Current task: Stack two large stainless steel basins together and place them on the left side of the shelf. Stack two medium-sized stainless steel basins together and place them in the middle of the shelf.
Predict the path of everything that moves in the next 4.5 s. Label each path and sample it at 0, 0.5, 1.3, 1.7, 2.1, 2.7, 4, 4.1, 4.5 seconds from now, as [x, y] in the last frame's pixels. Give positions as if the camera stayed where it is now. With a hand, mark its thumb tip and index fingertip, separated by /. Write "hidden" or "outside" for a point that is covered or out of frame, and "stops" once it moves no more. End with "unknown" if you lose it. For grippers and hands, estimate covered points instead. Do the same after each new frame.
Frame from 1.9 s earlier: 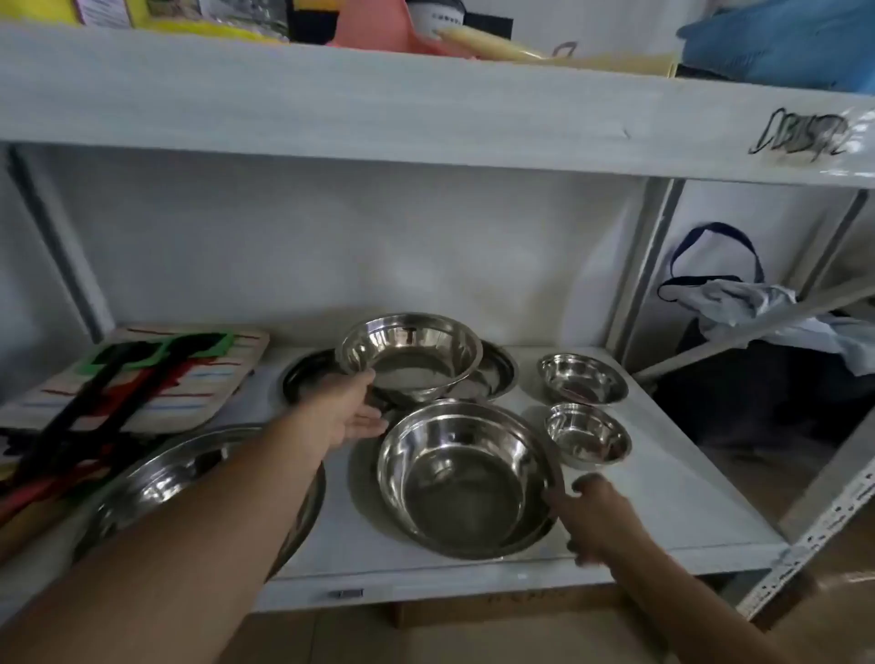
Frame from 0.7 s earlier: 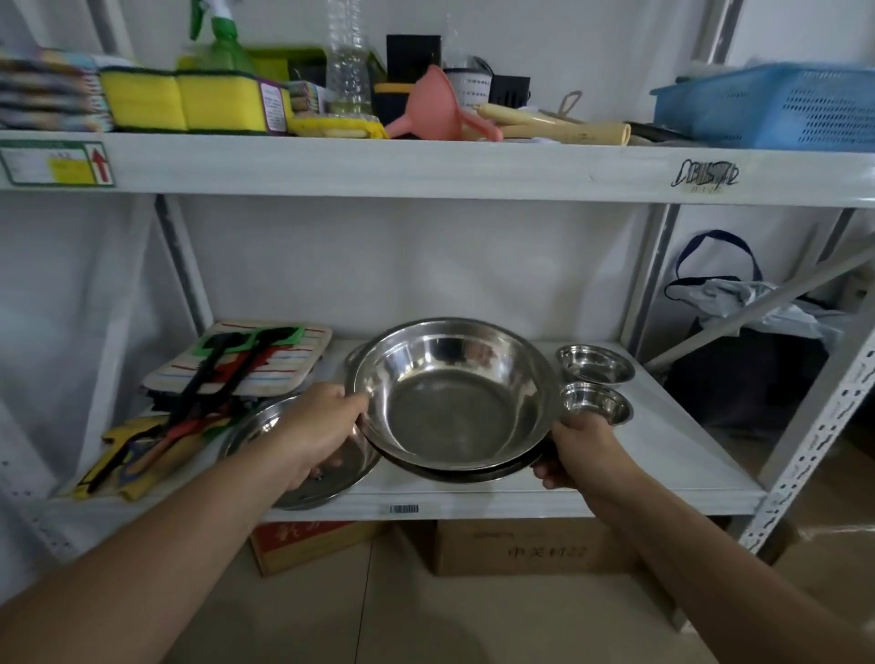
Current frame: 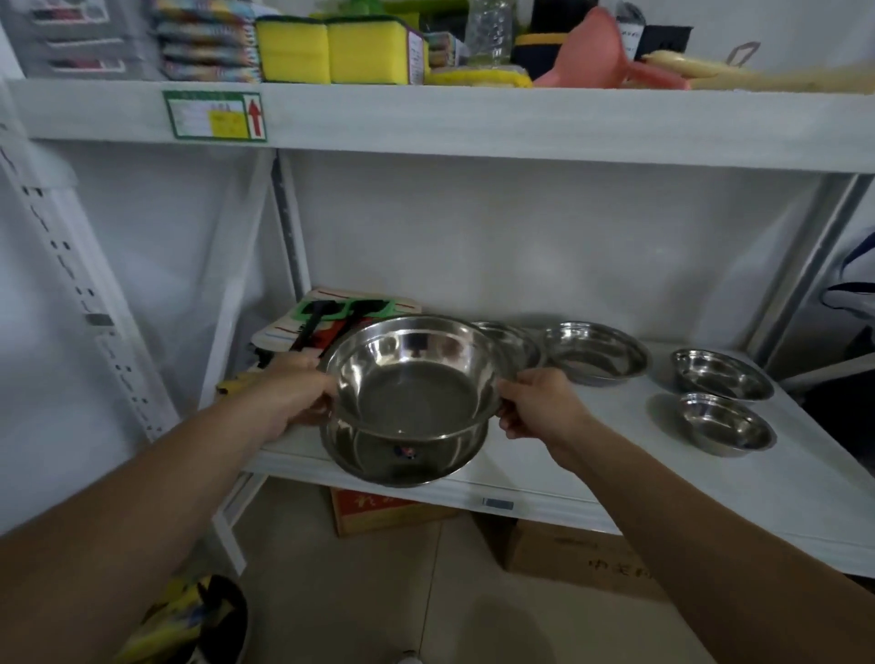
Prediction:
large stainless steel basin: [414, 379] [405, 425] [397, 409] stops
medium steel basin with white label: [503, 346] [503, 346] [503, 346] [492, 350] [525, 329] [598, 380] hidden hidden hidden
medium stainless steel basin: [591, 352] [591, 352] [591, 352] [593, 354] [617, 295] [597, 363] [571, 420] stops
left hand: [339, 399]/[345, 387] [337, 441]/[347, 424] [544, 381]/[544, 385] [503, 378]/[506, 386] [514, 360]/[519, 359] [550, 396]/[567, 408] [682, 476]/[688, 482] [698, 456]/[707, 463] [692, 371]/[672, 382]
right hand: [501, 388]/[494, 402] [475, 424]/[475, 444] [584, 386]/[581, 398] [611, 377]/[609, 381] [644, 343]/[638, 341] [682, 402]/[673, 403] [780, 464]/[769, 476] [802, 449]/[793, 458] [766, 416]/[768, 444]

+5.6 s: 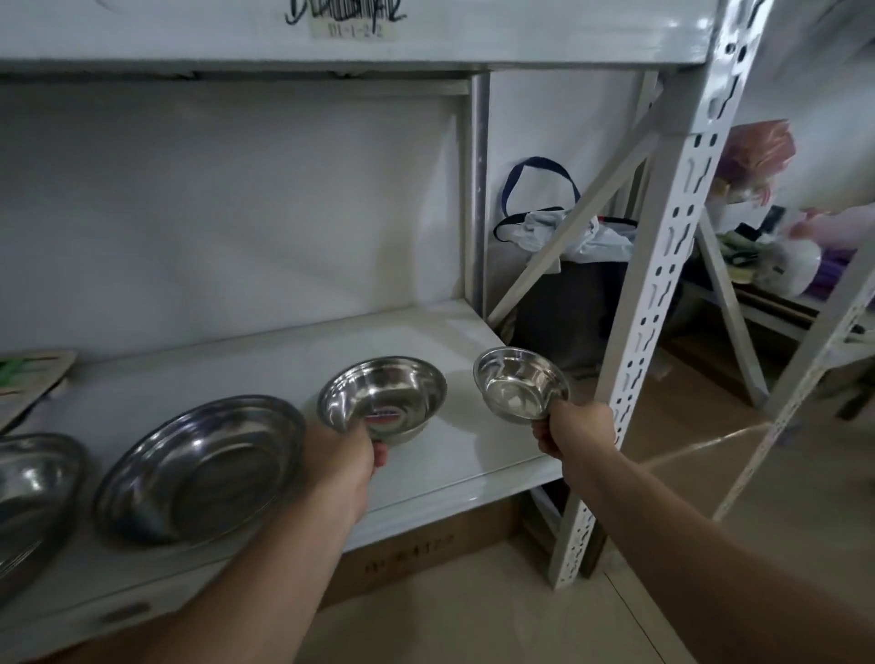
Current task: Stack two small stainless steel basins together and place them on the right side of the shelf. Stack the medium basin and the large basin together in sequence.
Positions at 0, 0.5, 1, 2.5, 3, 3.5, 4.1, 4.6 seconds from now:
large stainless steel basin: [30, 500] [30, 500] [30, 500] [30, 500] [30, 500] outside [221, 441] [228, 452]
medium stainless steel basin: [201, 470] [201, 470] [201, 470] outside outside outside [199, 444] [220, 453]
small steel basin with red sticker: [383, 398] [388, 421] stops
smallest stainless steel basin: [521, 383] [515, 403] stops
left hand: [351, 427]/[370, 427] [358, 457]/[377, 460] [366, 481]/[383, 495] outside outside outside [78, 495]/[95, 481] [110, 476]/[79, 464]
right hand: [555, 416]/[542, 414] [544, 426]/[539, 427] [539, 459]/[527, 471] [65, 414]/[82, 425] [15, 511]/[24, 522] [33, 515]/[73, 514] [272, 438]/[287, 450] [313, 438]/[336, 442]

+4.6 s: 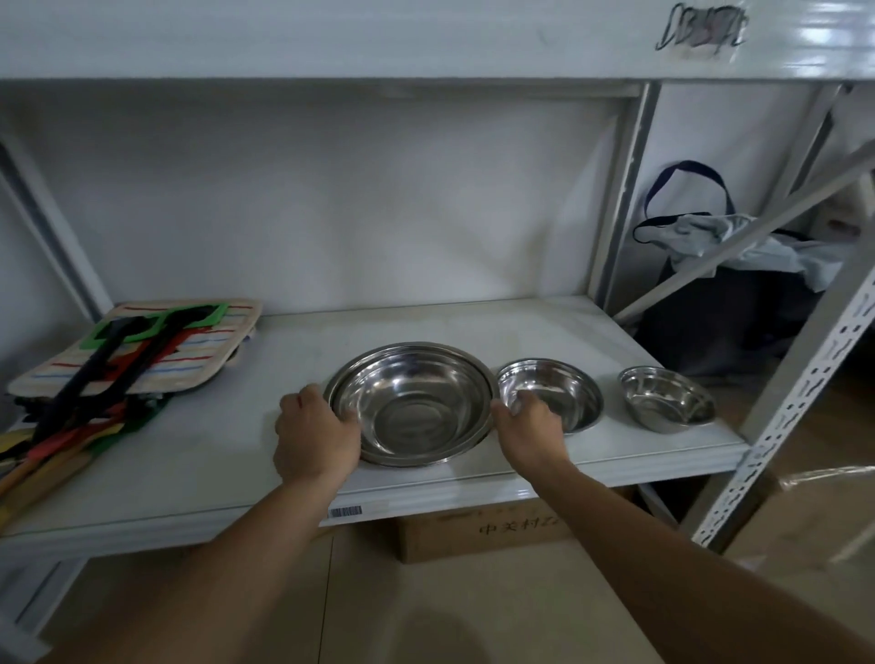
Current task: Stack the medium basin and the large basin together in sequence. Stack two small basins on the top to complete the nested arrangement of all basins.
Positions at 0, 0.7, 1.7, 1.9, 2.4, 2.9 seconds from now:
small steel basin with red sticker: [550, 394] [548, 397] [408, 395] stops
smallest stainless steel basin: [666, 398] [657, 398] [526, 328] [452, 358] [410, 396] [412, 400]
left hand: [347, 408]/[319, 396] [533, 415]/[544, 431] [376, 413]/[379, 419] [364, 410]/[369, 415] [324, 391]/[320, 399] [376, 395]/[349, 395]
right hand: [499, 401]/[509, 409] [693, 419]/[679, 423] [567, 363]/[558, 343] [497, 380]/[481, 381] [443, 390]/[448, 398] [443, 388]/[474, 379]

